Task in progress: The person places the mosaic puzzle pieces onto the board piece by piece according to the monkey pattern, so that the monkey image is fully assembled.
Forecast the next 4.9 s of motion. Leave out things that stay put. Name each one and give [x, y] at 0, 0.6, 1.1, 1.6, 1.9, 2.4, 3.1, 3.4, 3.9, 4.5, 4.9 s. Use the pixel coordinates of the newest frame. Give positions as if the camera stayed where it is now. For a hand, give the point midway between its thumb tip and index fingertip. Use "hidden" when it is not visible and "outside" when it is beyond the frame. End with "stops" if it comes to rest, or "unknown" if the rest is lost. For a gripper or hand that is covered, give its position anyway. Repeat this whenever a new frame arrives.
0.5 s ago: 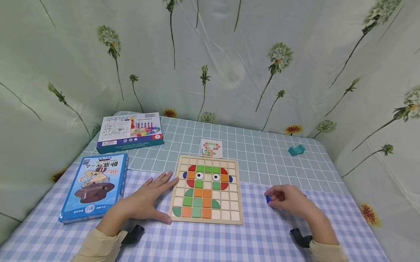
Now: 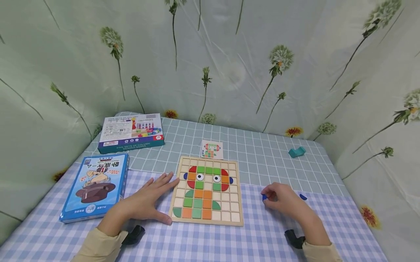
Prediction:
blue semicircle puzzle piece: [264, 197] [229, 188] [194, 194] [179, 199] [177, 202] stops
right hand: [261, 201] [227, 192] [191, 197] [176, 203] [174, 204] [174, 203] [206, 186] [248, 179] [297, 189] [301, 200] [303, 200]

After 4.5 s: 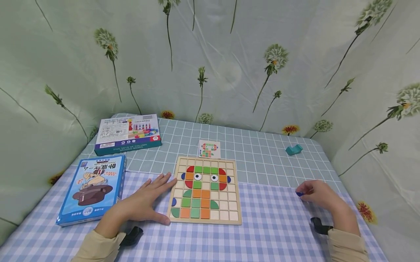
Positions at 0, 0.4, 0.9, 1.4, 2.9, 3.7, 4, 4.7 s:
blue semicircle puzzle piece: [300, 194] [299, 195] [299, 193] [298, 192] [212, 177] [180, 187] [177, 190] hidden
right hand: [299, 197] [300, 197] [299, 197] [296, 196] [209, 182] [177, 192] stops

